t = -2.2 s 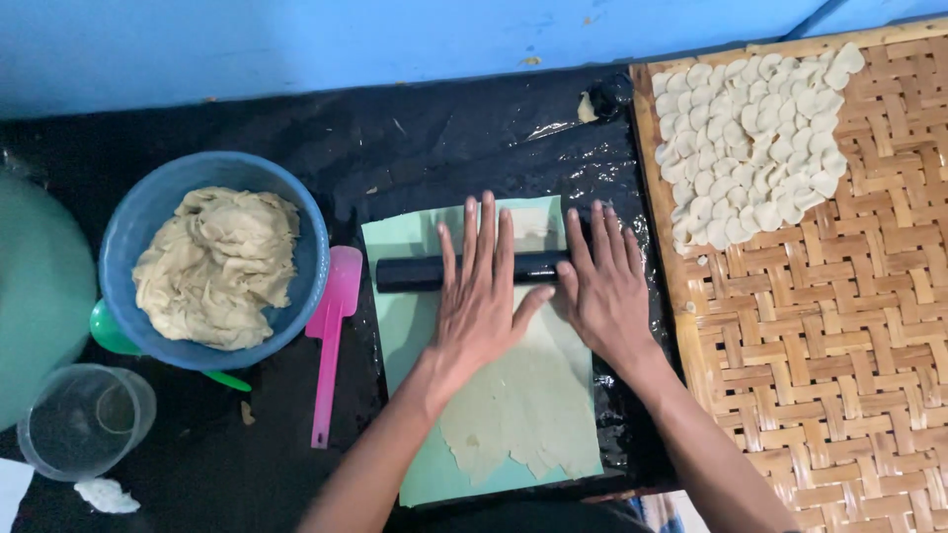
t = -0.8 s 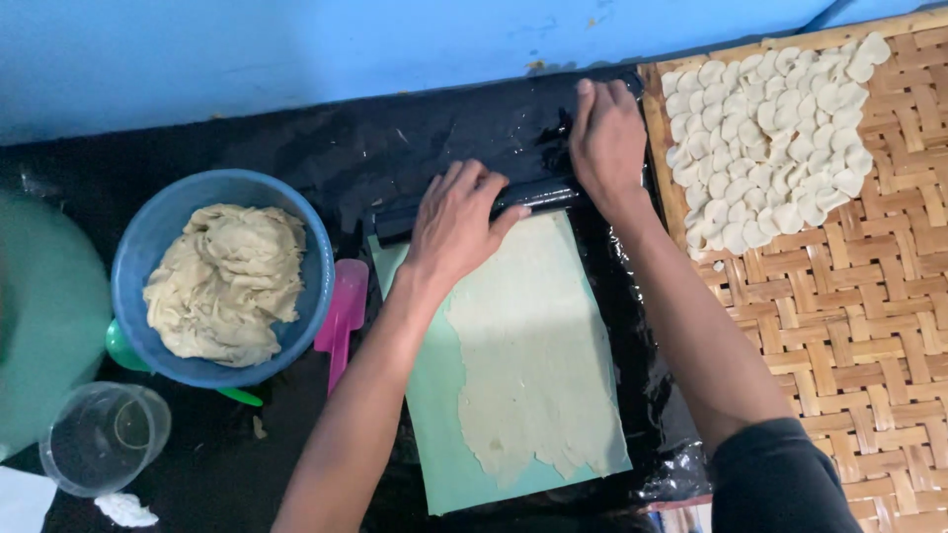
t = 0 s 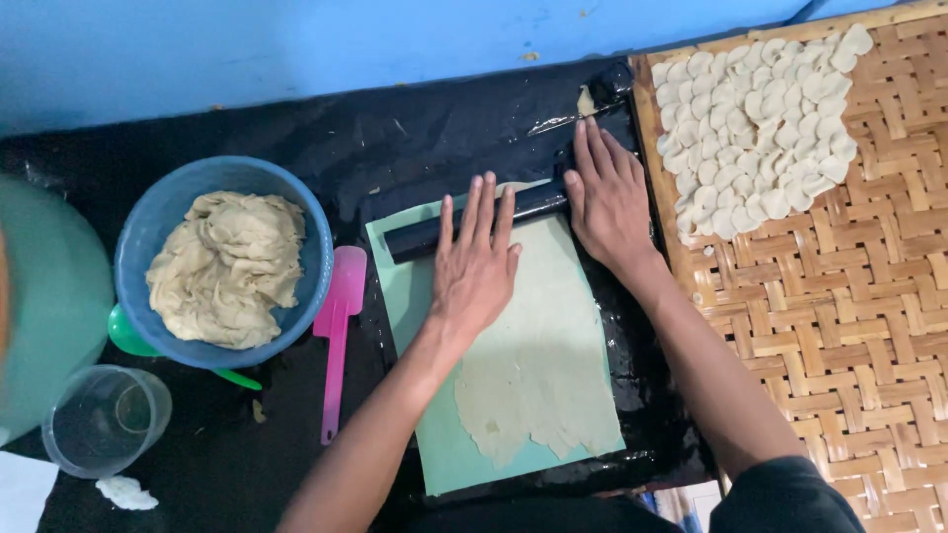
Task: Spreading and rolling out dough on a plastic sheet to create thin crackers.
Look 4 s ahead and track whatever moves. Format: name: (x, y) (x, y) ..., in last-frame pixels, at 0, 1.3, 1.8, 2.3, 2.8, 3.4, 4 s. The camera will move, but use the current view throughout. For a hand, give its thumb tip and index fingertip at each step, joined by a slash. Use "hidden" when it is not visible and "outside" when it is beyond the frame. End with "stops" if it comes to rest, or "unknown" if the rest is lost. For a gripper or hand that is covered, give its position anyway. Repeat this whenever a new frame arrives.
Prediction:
black rolling pin: (511, 209) (385, 259) (393, 254) stops
pink spatula: (338, 332) (338, 332) (342, 343) (197, 373) (176, 168) (206, 244) (218, 282)
green plastic sheet with flattened dough: (496, 335) (546, 286) (544, 275) stops
left hand: (520, 245)/(507, 185) (407, 319)/(364, 291) (352, 374)/(328, 350) (210, 396)/(194, 349) (258, 194)/(264, 199) (235, 236)/(241, 240) (261, 261)/(205, 236)
right hand: (572, 173)/(584, 122) (640, 153)/(637, 155) (599, 168)/(598, 148) (365, 246)/(360, 215) (325, 242)/(334, 224) (322, 244)/(331, 224) (319, 246)/(327, 227)

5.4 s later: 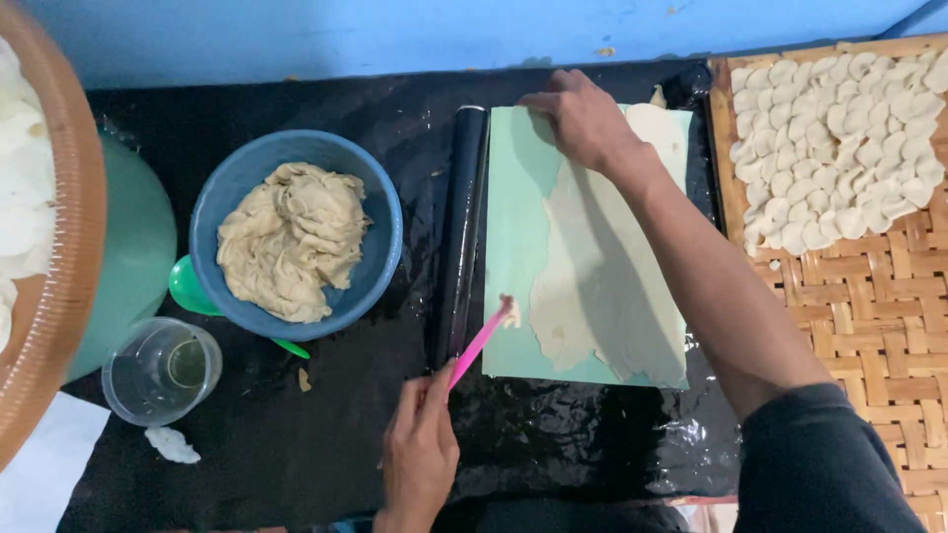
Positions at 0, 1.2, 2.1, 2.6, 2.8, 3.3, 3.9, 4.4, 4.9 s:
black rolling pin: (459, 237) (459, 237) (436, 225) (544, 323) (547, 334) (542, 291) (544, 334) (541, 320) (543, 330)
pink spatula: (456, 370) (441, 393) (357, 341) stops
left hand: (441, 401)/(447, 364) (418, 427)/(458, 369) (441, 303)/(401, 265) (464, 373)/(477, 327) (473, 373)/(491, 328) (508, 263)/(478, 215) (489, 364)/(490, 319) (507, 314)/(473, 263) (513, 332)/(483, 287)
right hand: (547, 111)/(524, 95) (554, 115)/(522, 100) (571, 160)/(534, 121) (585, 321)/(594, 288) (568, 345)/(568, 294) (568, 236)/(591, 191) (570, 327)/(586, 278) (561, 280)/(575, 234) (574, 266)/(593, 219)

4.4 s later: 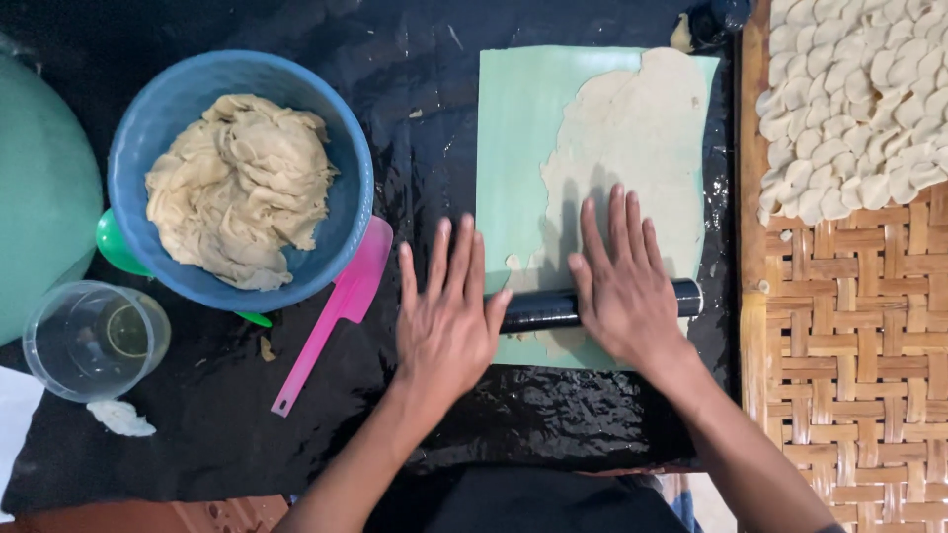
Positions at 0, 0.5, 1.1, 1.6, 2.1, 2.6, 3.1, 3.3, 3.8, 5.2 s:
black rolling pin: (551, 308) (553, 321) (557, 308) (562, 268) (557, 313) (570, 243) (570, 275) (558, 331) (561, 285) (576, 203)
left hand: (511, 294)/(474, 233) (518, 317)/(485, 264) (506, 335)/(500, 277) (533, 237)/(492, 161) (518, 336)/(496, 275) (543, 177)/(495, 108) (507, 298)/(515, 253) (505, 357)/(509, 309) (528, 250)/(499, 184) (539, 120)/(515, 77)
right hand: (575, 257)/(593, 199) (592, 243)/(618, 187) (586, 280)/(603, 224) (605, 181)/(639, 127) (583, 317)/(609, 260) (612, 156)/(643, 102) (610, 232)/(623, 186) (586, 332)/(607, 279) (591, 231)/(607, 173) (647, 78)/(682, 24)

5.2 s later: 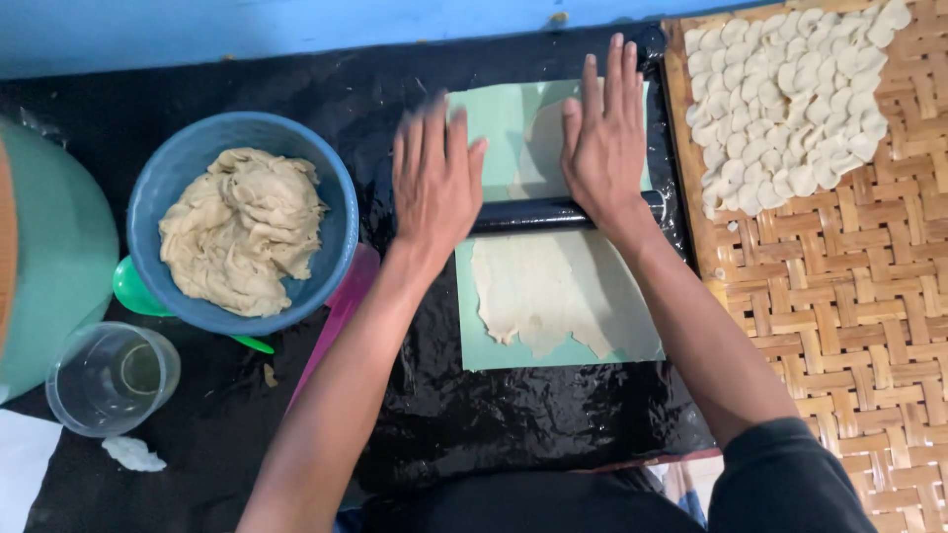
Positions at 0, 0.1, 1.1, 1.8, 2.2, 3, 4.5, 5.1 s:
black rolling pin: (533, 215) (534, 217) (525, 244) (519, 287) (522, 317) (515, 306) (529, 382) (529, 382)
tiny dough scrap: hidden hidden hidden hidden hidden hidden (509, 333) (517, 306)
left hand: (483, 143)/(459, 111) (496, 211)/(480, 183) (488, 241)/(466, 190) (470, 335)/(457, 278) (480, 360)/(458, 310) (476, 326)/(446, 274) (459, 403)/(440, 385) (486, 405)/(465, 355)
right hand: (571, 101)/(592, 56) (587, 110)/(596, 67) (558, 186)/(582, 152) (565, 296)/(599, 246) (576, 353)/(597, 303) (568, 298)/(596, 250) (522, 345)/(523, 334) (533, 321)/(531, 300)

